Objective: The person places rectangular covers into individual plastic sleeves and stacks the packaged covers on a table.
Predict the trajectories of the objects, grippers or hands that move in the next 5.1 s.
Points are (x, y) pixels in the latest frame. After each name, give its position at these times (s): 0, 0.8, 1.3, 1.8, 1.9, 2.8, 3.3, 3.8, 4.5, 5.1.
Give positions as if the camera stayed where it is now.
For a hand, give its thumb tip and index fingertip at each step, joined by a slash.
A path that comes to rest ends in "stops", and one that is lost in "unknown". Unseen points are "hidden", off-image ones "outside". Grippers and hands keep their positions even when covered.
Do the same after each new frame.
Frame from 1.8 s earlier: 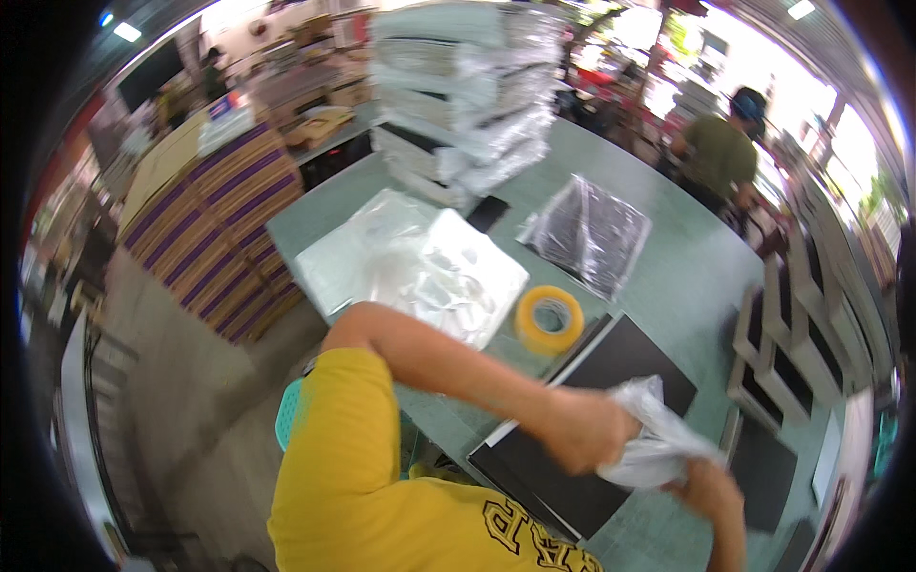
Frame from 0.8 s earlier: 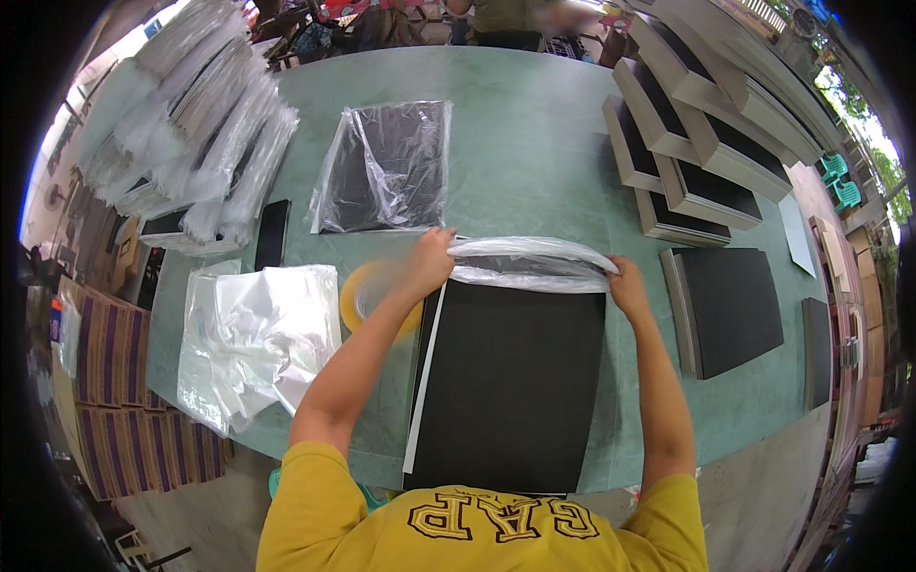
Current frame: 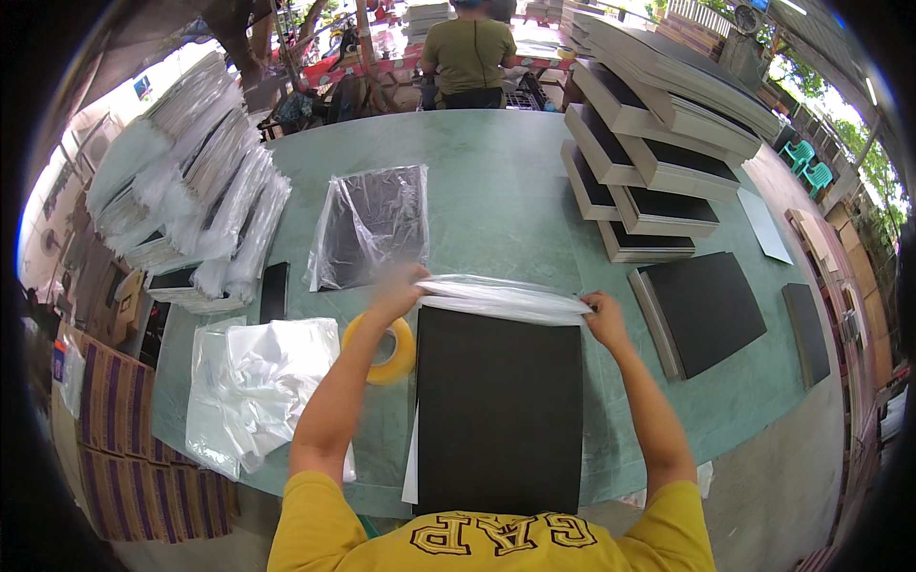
clear plastic sleeve: (504, 299) (517, 286) (506, 373) (510, 376) (512, 384) (547, 377) (370, 202) (369, 229) stops
black and white rectangular cover: (499, 400) (517, 404) (506, 388) (510, 419) (509, 419) (536, 402) (368, 203) (372, 229) stops
black and white rectangular cover: hidden hidden hidden (428, 426) (428, 426) (428, 426) (428, 426) (428, 426) (512, 397) (528, 400)
left hand: (425, 290)/(425, 280) (386, 277)/(397, 259) (417, 475)/(409, 472) (465, 440)/(457, 425) (439, 440)/(437, 425) (541, 472)/(554, 426) (342, 257)/(351, 258) (336, 281)/(338, 280) (448, 435)/(434, 433) (305, 389)/(293, 380)
right hand: (579, 311)/(577, 301) (636, 288)/(618, 268) (565, 484)/(568, 479) (590, 438)/(597, 421) (602, 443)/(605, 426) (627, 420)/(606, 418) (551, 423)/(543, 424) (570, 436)/(569, 431) (567, 409)/(573, 403) (605, 406)/(603, 397)

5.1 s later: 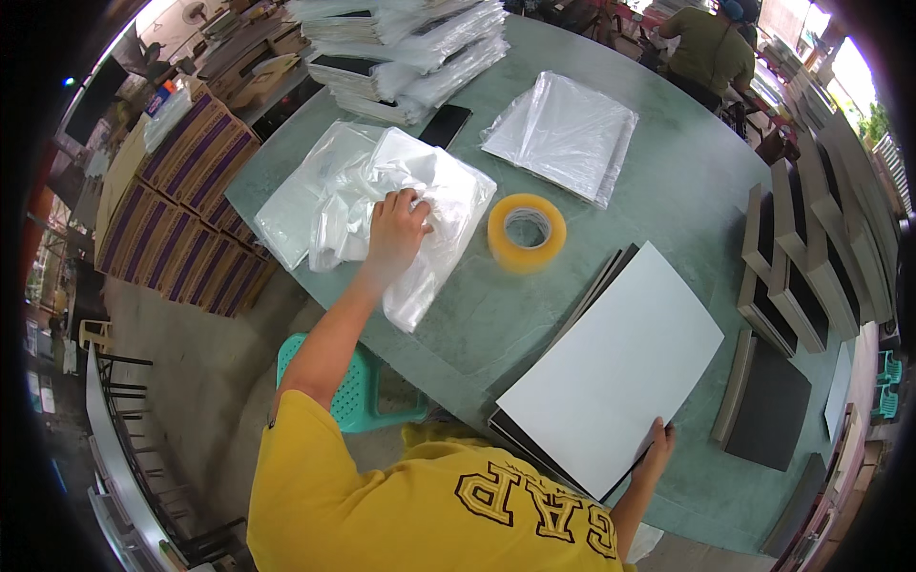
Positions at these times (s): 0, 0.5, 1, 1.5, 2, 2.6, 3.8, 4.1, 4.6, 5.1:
clear plastic sleeve: (422, 214) (469, 197) (553, 351) (573, 372) (598, 372) (622, 397) (676, 391) (617, 399) (631, 391) (622, 418)
black and white rectangular cover: (615, 369) (617, 370) (637, 372) stops
clear plastic sleeve: hidden hidden hidden hidden hidden hidden (552, 331) (543, 400) (542, 326) (557, 295)
left hand: (433, 225)/(427, 210) (467, 175)/(464, 183) (617, 366)/(623, 336) (585, 405)/(598, 390) (591, 398)/(601, 381) (470, 233)/(475, 229) (646, 412)/(637, 396) (670, 351)/(658, 369) (539, 395)/(549, 375) (526, 407)/(527, 400)
right hand: (658, 422)/(659, 414) (675, 414)/(667, 404) (583, 443)/(590, 422) (671, 364)/(659, 356) (659, 405)/(655, 401) (699, 451)/(695, 442) (709, 395)/(712, 378) (629, 443)/(610, 434) (627, 435)/(638, 426) (661, 418)/(663, 420)

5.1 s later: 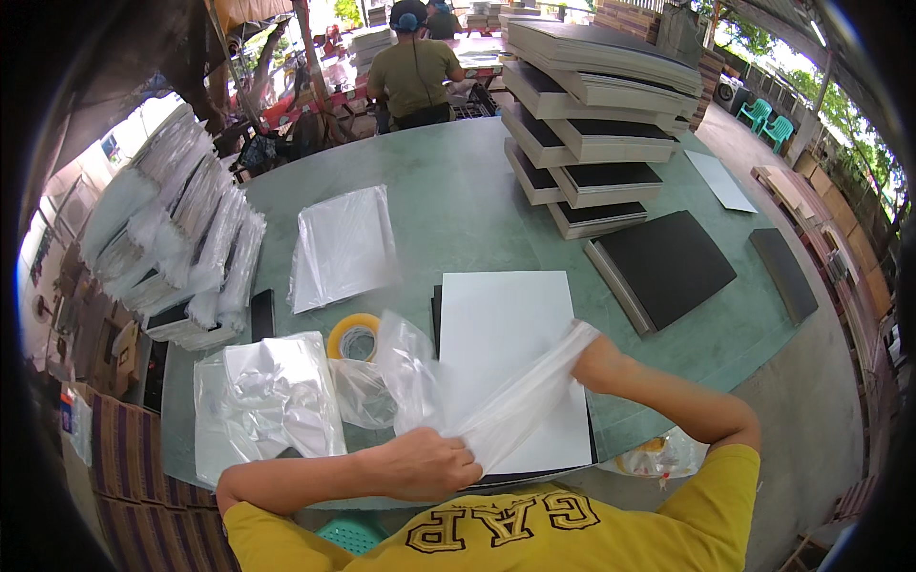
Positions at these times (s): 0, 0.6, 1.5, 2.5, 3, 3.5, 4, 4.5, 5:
clear plastic sleeve: (522, 403) (465, 331) (500, 297) (499, 399) (386, 277) (303, 254) (334, 248) (345, 251) (345, 251)
black and white rectangular cover: (511, 368) (511, 368) (508, 359) (500, 399) (384, 286) (305, 253) (333, 247) (345, 251) (345, 251)
clear plastic sleeve: (386, 379) (370, 403) (385, 384) (373, 496) (393, 453) (370, 381) (384, 373) (414, 380) (495, 380)
left hand: (441, 461)/(439, 457) (383, 325)/(383, 307) (404, 328)/(416, 333) (423, 521)/(419, 510) (362, 360)/(360, 362) (326, 281)/(343, 287) (344, 281)/(351, 282) (407, 287)/(400, 278) (513, 369)/(499, 335)
right hand: (560, 371)/(564, 369) (565, 333)/(551, 320) (571, 325)/(558, 334) (607, 489)/(605, 479) (488, 500)/(478, 505) (454, 516)/(443, 512) (469, 497)/(460, 493) (460, 394)/(444, 384) (574, 416)/(571, 408)

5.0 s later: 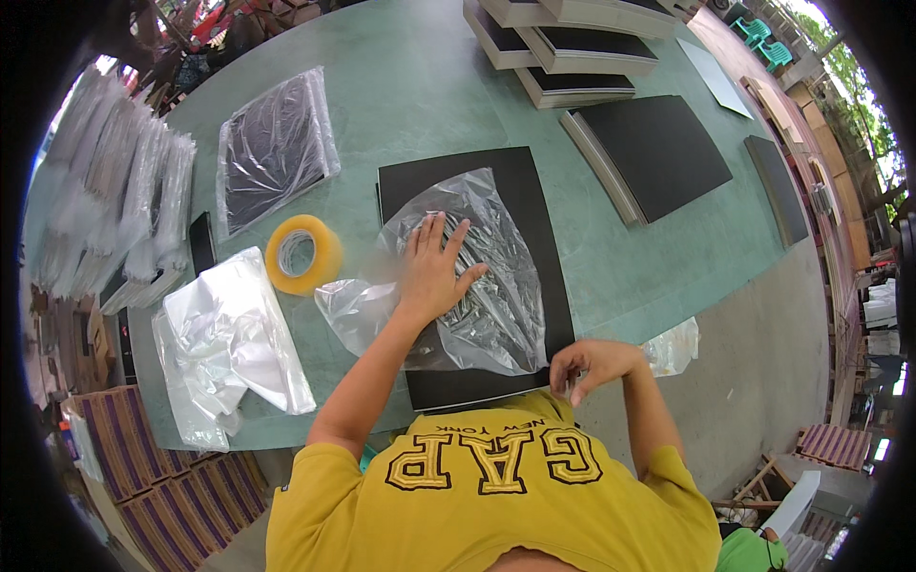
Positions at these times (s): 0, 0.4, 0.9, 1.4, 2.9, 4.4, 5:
clear plastic sleeve: (458, 279) (463, 278) (455, 291) (473, 276) (478, 207) (462, 197) (461, 259)
black and white rectangular cover: (479, 272) (479, 272) (479, 272) (479, 272) (479, 272) (475, 258) (466, 287)
left hand: (479, 264)/(461, 224) (473, 265)/(458, 229) (495, 264)/(487, 268) (505, 291)/(488, 268) (370, 235)/(366, 232) (341, 281)/(353, 279) (384, 346)/(373, 352)
right hand: (553, 323)/(549, 311) (514, 258)/(522, 269) (523, 231)/(512, 246) (542, 214)/(537, 199) (582, 217)/(579, 197) (584, 258)/(573, 258) (574, 319)/(583, 324)

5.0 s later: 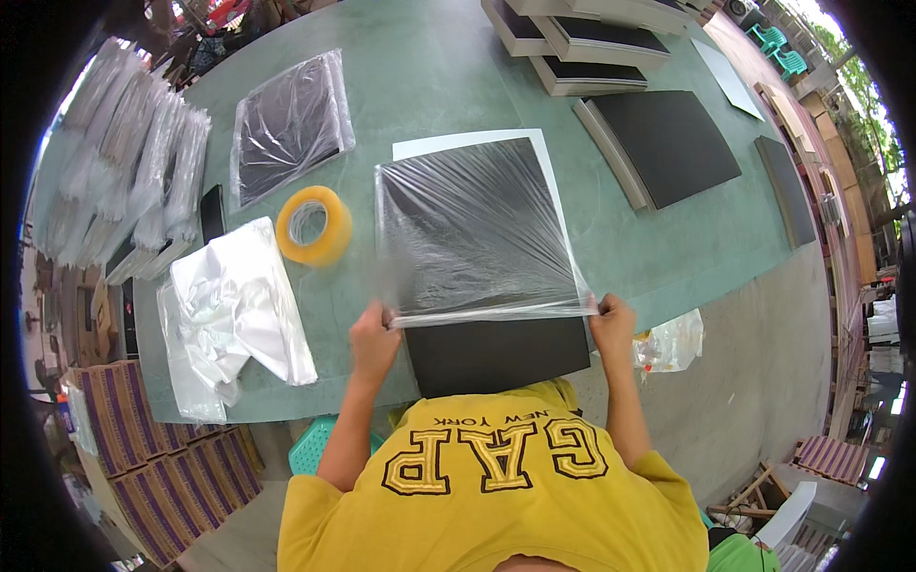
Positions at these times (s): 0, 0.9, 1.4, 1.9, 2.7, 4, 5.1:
clear plastic sleeve: (477, 236) (515, 280) (481, 95) (486, 183) (299, 120) stops
black and white rectangular cover: (479, 265) (526, 295) (492, 105) (487, 183) (296, 121) stops
clear plastic sleeve: hidden hidden hidden hidden hidden (240, 304) (479, 264)
left hand: (394, 319)/(383, 325) (478, 385)/(508, 337) (404, 212)/(407, 184) (348, 225)/(353, 213) (299, 162)/(303, 160) (182, 275)/(185, 281) (490, 265)/(481, 235)
right hand: (585, 303)/(593, 308) (541, 388)/(539, 390) (607, 367)/(597, 356) (545, 341)/(536, 339) (513, 264)/(509, 269) (504, 263)/(501, 261) (572, 153)/(549, 159)

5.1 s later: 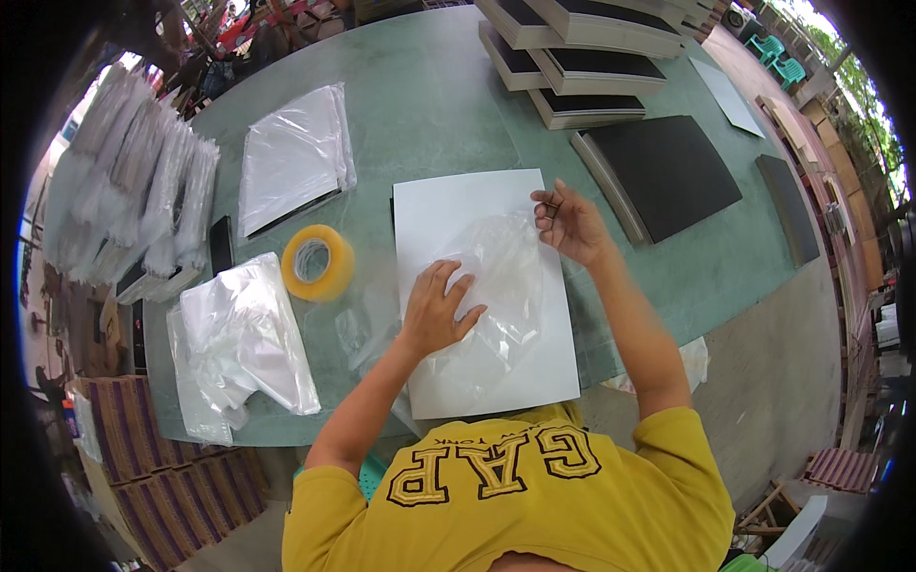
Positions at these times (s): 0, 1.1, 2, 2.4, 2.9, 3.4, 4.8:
clear plastic sleeve: (465, 307) (466, 303) (437, 263) (552, 264) (452, 329) (489, 281) (463, 143)
black and white rectangular cover: (484, 290) (484, 290) (484, 290) (484, 290) (484, 290) (484, 290) (489, 270)
left hand: (478, 307)/(467, 278) (465, 294)/(451, 277) (472, 230)/(444, 217) (509, 243)/(510, 252) (379, 306)/(397, 327) (423, 378)/(418, 369) (353, 156)/(362, 135)
right hand: (556, 190)/(534, 198) (530, 234)/(537, 237) (529, 248)/(531, 245) (576, 227)/(547, 223) (525, 373)/(520, 358) (563, 195)/(567, 178) (584, 137)/(569, 129)

